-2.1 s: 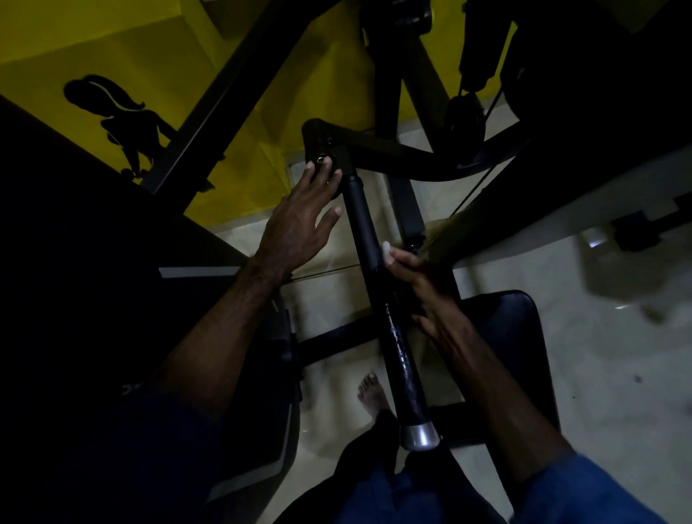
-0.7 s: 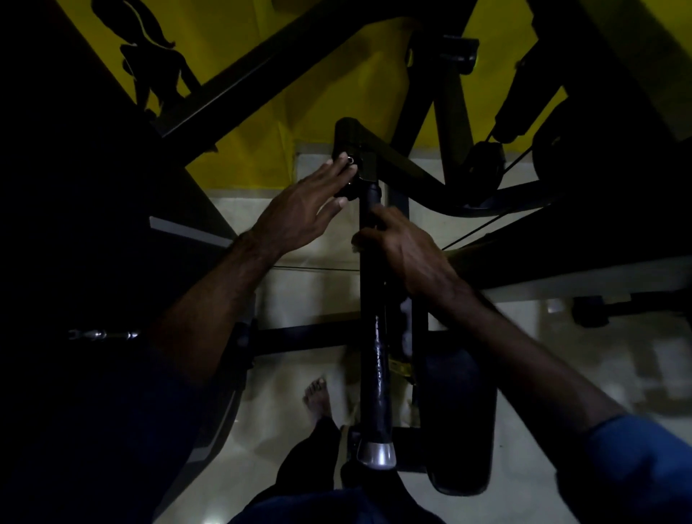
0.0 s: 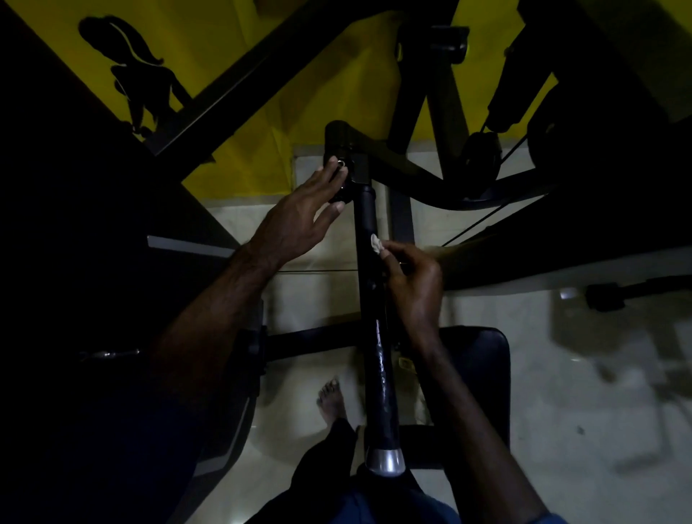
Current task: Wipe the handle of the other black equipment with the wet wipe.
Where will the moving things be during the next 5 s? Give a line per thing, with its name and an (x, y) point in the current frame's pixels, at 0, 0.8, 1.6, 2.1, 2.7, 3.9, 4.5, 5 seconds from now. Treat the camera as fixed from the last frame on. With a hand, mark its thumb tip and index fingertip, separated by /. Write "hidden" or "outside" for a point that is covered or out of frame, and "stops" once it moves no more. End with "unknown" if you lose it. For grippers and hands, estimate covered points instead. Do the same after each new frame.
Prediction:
small white wet wipe: (376, 244) (350, 235) (378, 204) (357, 228) (356, 201) (358, 228) (363, 314) (374, 421)
right hand: (386, 253)/(382, 245) (360, 247)/(348, 236) (379, 211)/(377, 208) (368, 218)/(360, 213) (373, 200)/(355, 192) (369, 231)/(359, 230) (370, 331)/(360, 313) (393, 434)/(374, 424)

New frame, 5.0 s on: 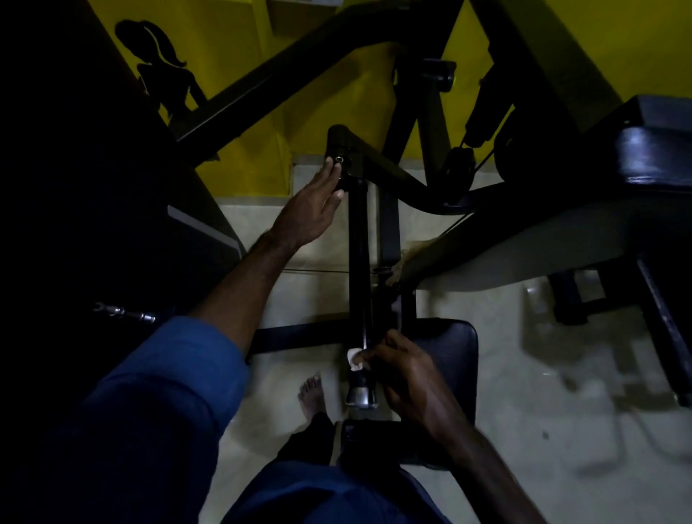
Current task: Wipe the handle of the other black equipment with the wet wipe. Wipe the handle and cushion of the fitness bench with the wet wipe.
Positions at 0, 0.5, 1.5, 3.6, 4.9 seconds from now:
small white wet wipe: (356, 359) (377, 321) (374, 315) hidden outside
left hand: (342, 193)/(337, 167) (343, 193)/(338, 168) (344, 193)/(338, 167) (295, 314)/(296, 311) unknown
right hand: (370, 367)/(355, 363) (388, 316)/(380, 305) (369, 331)/(365, 319) (344, 371)/(324, 381) outside

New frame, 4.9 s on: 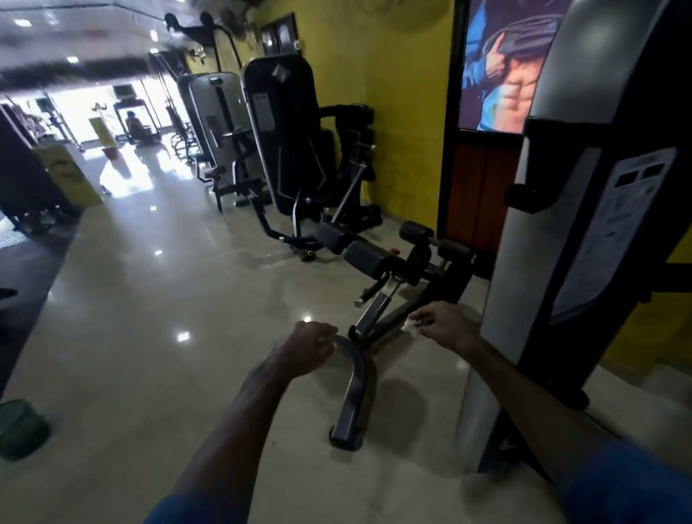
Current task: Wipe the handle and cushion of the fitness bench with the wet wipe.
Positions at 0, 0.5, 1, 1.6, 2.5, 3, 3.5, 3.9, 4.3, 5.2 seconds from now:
small white wet wipe: (411, 326) (376, 280) (380, 270) (376, 275) (388, 285) (381, 285) (373, 286) (379, 279) (372, 282) (377, 289)
left hand: (331, 343)/(332, 333) (307, 302)/(316, 293) (338, 263)/(351, 255) (375, 257)/(389, 251) (378, 260)/(389, 252) unknown
right hand: (414, 327)/(410, 318) (381, 282)/(376, 277) (381, 272)/(380, 269) (377, 275)/(379, 277) (386, 288)/(385, 286) unknown

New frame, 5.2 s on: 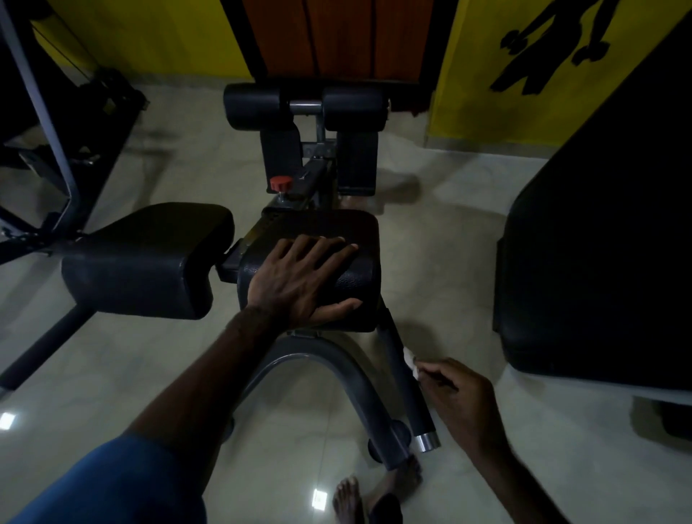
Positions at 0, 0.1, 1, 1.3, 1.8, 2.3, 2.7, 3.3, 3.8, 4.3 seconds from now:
small white wet wipe: (411, 362) (408, 351) (390, 376) (398, 401) (400, 372) (393, 371) (389, 386) (411, 433) (424, 428) (401, 410)
right hand: (419, 374)/(413, 366) (412, 361)/(408, 357) (409, 386)/(383, 371) (410, 408)/(388, 392) (404, 382)/(401, 369) (402, 381)/(394, 372) (403, 397)/(395, 395) (418, 445)/(407, 432) (434, 423)/(431, 411) (395, 422)/(397, 406)

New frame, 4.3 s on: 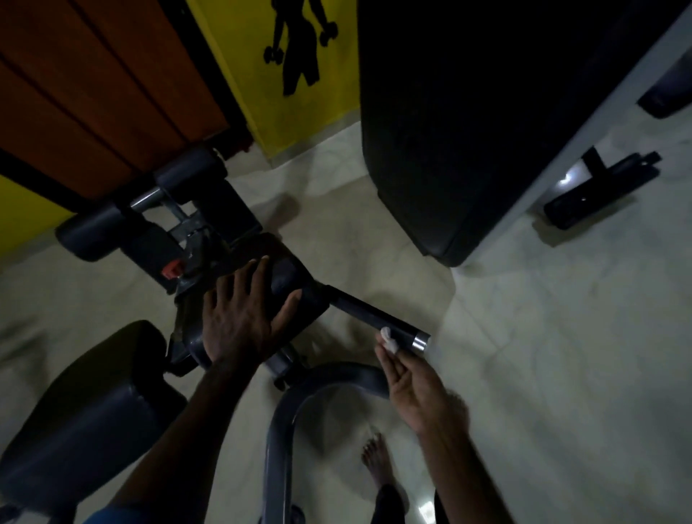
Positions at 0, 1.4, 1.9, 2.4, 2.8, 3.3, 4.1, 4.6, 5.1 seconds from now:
small white wet wipe: (389, 339) (431, 343) (424, 352) (359, 321) (341, 315) (200, 405) outside outside outside
left hand: (293, 292)/(259, 261) (293, 292)/(258, 261) (293, 291)/(258, 261) (292, 291)/(256, 262) (292, 290)/(258, 261) (129, 487)/(114, 455) outside/(6, 436) (29, 497)/(57, 440) (35, 501)/(93, 469)
right hand: (392, 351)/(384, 338) (432, 349)/(432, 331) (425, 352)/(428, 349) (372, 323)/(367, 324) (339, 311)/(342, 311) (192, 392)/(190, 390) outside outside outside

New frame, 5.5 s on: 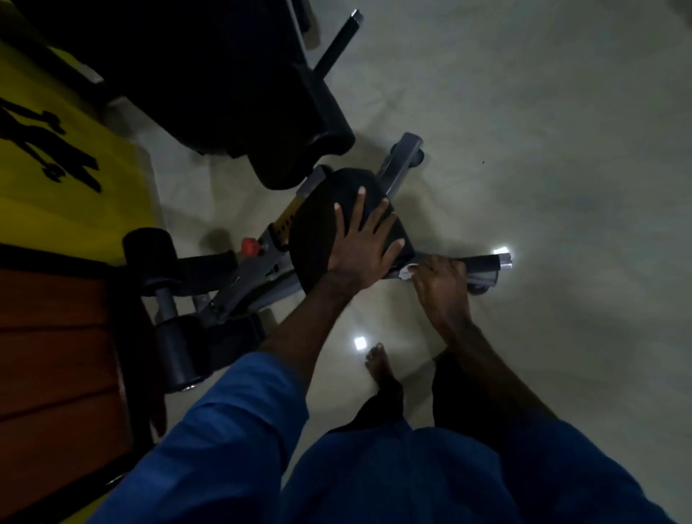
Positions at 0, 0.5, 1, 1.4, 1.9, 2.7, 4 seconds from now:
small white wet wipe: (408, 272) (412, 268) (412, 268) (415, 283) (425, 280) (433, 259) (454, 257)
left hand: (399, 242)/(388, 215) (398, 246)/(392, 222) (399, 240)/(406, 233) (398, 239)/(405, 233) (399, 238)/(408, 232) (399, 240)/(413, 230) (399, 242)/(404, 237)
right hand: (421, 275)/(418, 273) (417, 274)/(416, 267) (416, 278)/(419, 273) (411, 283)/(406, 282) (416, 274)/(423, 265) (444, 276)/(438, 263) (461, 265)/(462, 260)

